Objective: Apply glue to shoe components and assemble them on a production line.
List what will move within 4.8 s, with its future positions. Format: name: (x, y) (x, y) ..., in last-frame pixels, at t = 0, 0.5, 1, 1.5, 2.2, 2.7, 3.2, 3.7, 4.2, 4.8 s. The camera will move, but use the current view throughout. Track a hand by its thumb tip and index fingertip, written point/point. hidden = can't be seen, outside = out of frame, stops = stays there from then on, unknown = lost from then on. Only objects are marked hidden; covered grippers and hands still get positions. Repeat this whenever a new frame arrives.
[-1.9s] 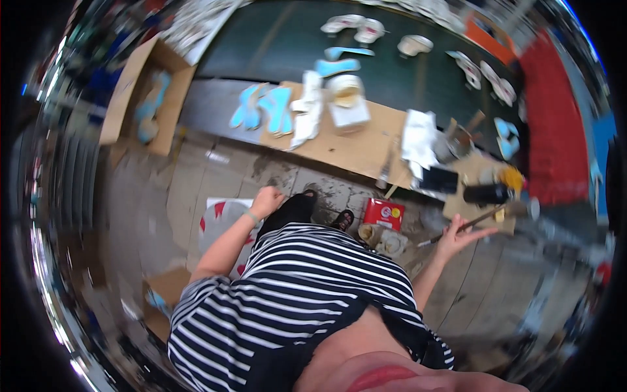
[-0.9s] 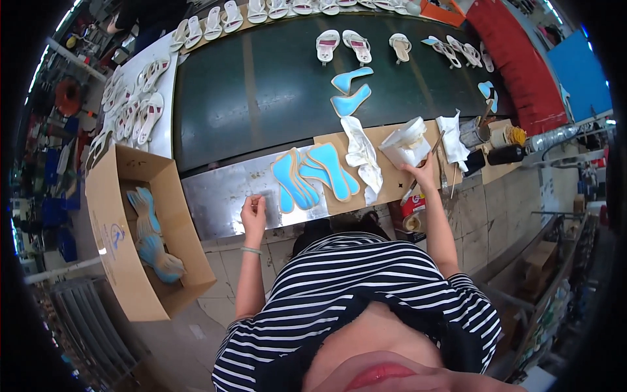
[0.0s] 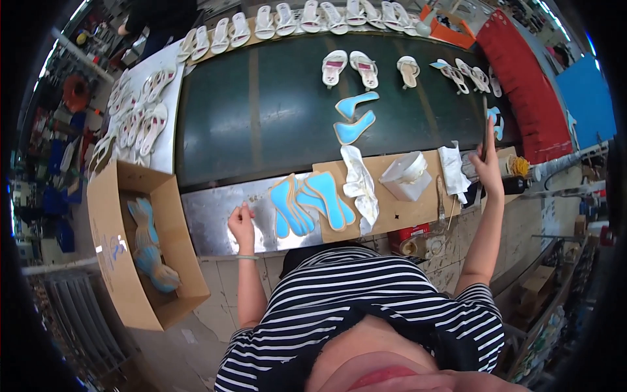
long glue brush: (485, 132) (408, 33) (357, 24) (358, 20) (389, 19) (341, 19) (365, 21) (356, 12) outside (145, 94)
pair of white sandals: (364, 12) (364, 12) (364, 12) (364, 12) (364, 12) (364, 12) (362, 13) (370, 18) (334, 7) (136, 126)
left hand: (244, 203)/(248, 217) (238, 171)/(223, 166) (236, 174)/(225, 169) (236, 177)/(225, 176) unknown
right hand: (474, 157)/(493, 115) (407, 46)/(406, 48) (359, 29)/(360, 23) (355, 22)/(361, 15) (387, 22)/(392, 17) (343, 20)/(344, 16) (362, 22)/(365, 17) (378, 12)/(382, 8) (347, 0)/outside (154, 100)/(158, 81)

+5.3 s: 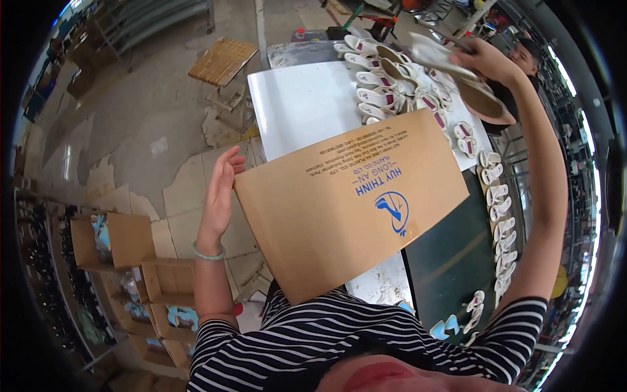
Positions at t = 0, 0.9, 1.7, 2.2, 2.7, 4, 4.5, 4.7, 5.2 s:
long glue brush: (460, 45) (315, 75) (474, 291) (499, 362) (497, 320) (523, 308) (560, 202) (506, 81) (307, 68)
pair of white sandals: (456, 73) (317, 65) (315, 74) stops
pair of white sandals: (505, 315) (505, 315) (505, 315) (505, 315) (505, 315) (520, 311) (540, 218) (491, 114) (324, 85)
left hand: (227, 163)/(237, 149) (238, 157)/(261, 152) (228, 176)/(224, 140) (407, 269)/(405, 265) (392, 270)/(392, 257) (390, 274)/(394, 262) (356, 293)/(358, 287) (296, 285)/(296, 280) (248, 294)/(245, 291)
right hand: (452, 55)/(462, 61) (324, 80)/(323, 74) (547, 187)/(544, 185) (495, 364)/(493, 361) (494, 322)/(494, 322) (521, 313)/(525, 314) (548, 226)/(553, 220) (503, 114)/(501, 95) (314, 81)/(323, 73)

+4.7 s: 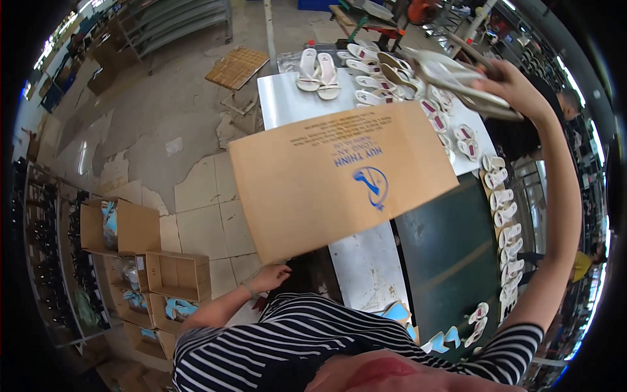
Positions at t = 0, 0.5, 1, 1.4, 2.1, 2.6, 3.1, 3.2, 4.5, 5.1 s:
long glue brush: (476, 56) (306, 68) (314, 42) (314, 58) (316, 63) (405, 31) (513, 338) (506, 372) (500, 266) (507, 257)
pair of white sandals: (458, 83) (320, 81) (310, 57) (311, 56) (311, 58) (345, 51) hidden hidden hidden hidden
left hand: (288, 275)/(289, 271) (243, 284)/(241, 282) (242, 293)/(243, 293) (247, 308)/(249, 308) (243, 303)/(245, 302) (235, 282)/(238, 284) (305, 269)/(299, 270) (373, 275)/(366, 275) unknown
right hand: (474, 85)/(476, 73) (311, 79)/(321, 72) (313, 51)/(325, 43) (318, 64)/(325, 54) (326, 73)/(319, 61) (443, 56)/(448, 57) (519, 371)/(517, 372) (498, 382)/(496, 381) (500, 253)/(509, 248) (503, 257)/(512, 257)

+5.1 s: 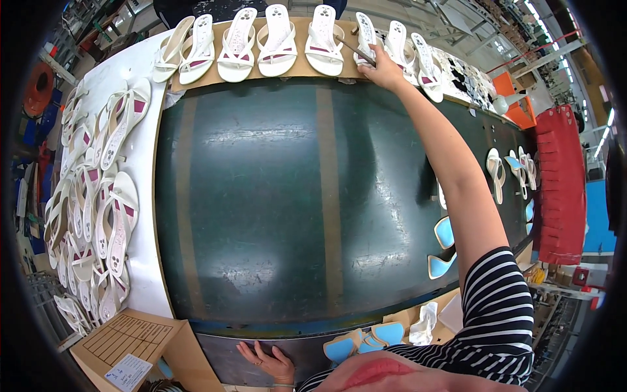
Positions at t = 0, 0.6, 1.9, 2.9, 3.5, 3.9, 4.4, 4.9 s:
long glue brush: (364, 57) (320, 56) (292, 54) (240, 70) (239, 75) (240, 72) (242, 75) (195, 64)
white sandal with pink patch: (198, 49) (198, 49) (198, 49) (204, 57) (220, 63) (222, 61) (221, 61) (200, 51)
right hand: (359, 67)/(371, 45) (321, 63)/(326, 43) (290, 75)/(295, 43) (208, 95)/(212, 67) (236, 106)/(235, 68) (235, 106)/(235, 70) (239, 107)/(236, 71) (205, 93)/(204, 63)

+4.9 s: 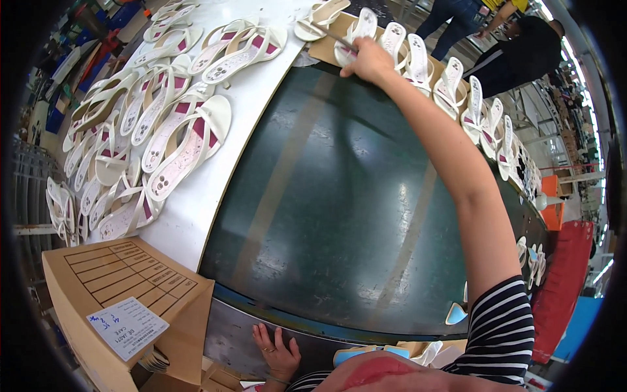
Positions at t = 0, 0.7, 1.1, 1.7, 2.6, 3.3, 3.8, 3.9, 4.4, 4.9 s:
long glue brush: (348, 45) (318, 30) (352, 106) (427, 227) outside outside outside outside outside outside
white sandal with pink patch: (357, 37) (342, 44) (360, 93) (365, 153) (366, 146) (452, 196) (460, 284) (457, 294) (385, 262) (362, 248)
white sandal with tan footbed: (320, 20) (314, 31) (336, 110) (364, 186) stops
left hand: (292, 340)/(276, 329) (297, 342)/(281, 332) (296, 337)/(280, 326) (292, 339)/(277, 326) (349, 116)/(339, 103) (426, 141)/(420, 147) (451, 241)/(444, 245) (449, 257)/(442, 260) (355, 265)/(351, 254) (355, 255)/(353, 247)
right hand: (345, 76)/(354, 49) (333, 50)/(332, 27) (374, 110)/(359, 94) (426, 225)/(406, 208) outside/(485, 384) outside outside outside outside outside

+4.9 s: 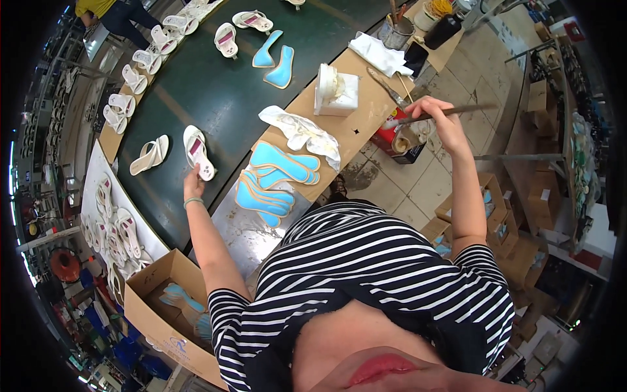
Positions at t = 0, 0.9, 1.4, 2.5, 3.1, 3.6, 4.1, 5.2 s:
long glue brush: (439, 114) (367, 78) (360, 80) (318, 62) (309, 63) (345, 87) (342, 112) (281, 85)
white plastic glue container: (336, 92) (348, 87) (335, 88) (298, 67) (288, 73) (319, 81) (327, 95) (261, 78)
white sandal with pink patch: (198, 152) (197, 166) stops
left hand: (203, 156)/(205, 155) (251, 132)/(231, 122) (324, 106)/(322, 92) (289, 96)/(284, 81) (281, 101)/(274, 94) (292, 106)/(292, 93) (283, 92)/(308, 84) (237, 100)/(264, 80)
right hand: (428, 102)/(419, 114) (352, 104)/(360, 71) (351, 108)/(365, 72) (318, 94)/(326, 54) (314, 103)/(324, 61) (330, 121)/(346, 75) (327, 134)/(355, 86) (286, 118)/(297, 63)

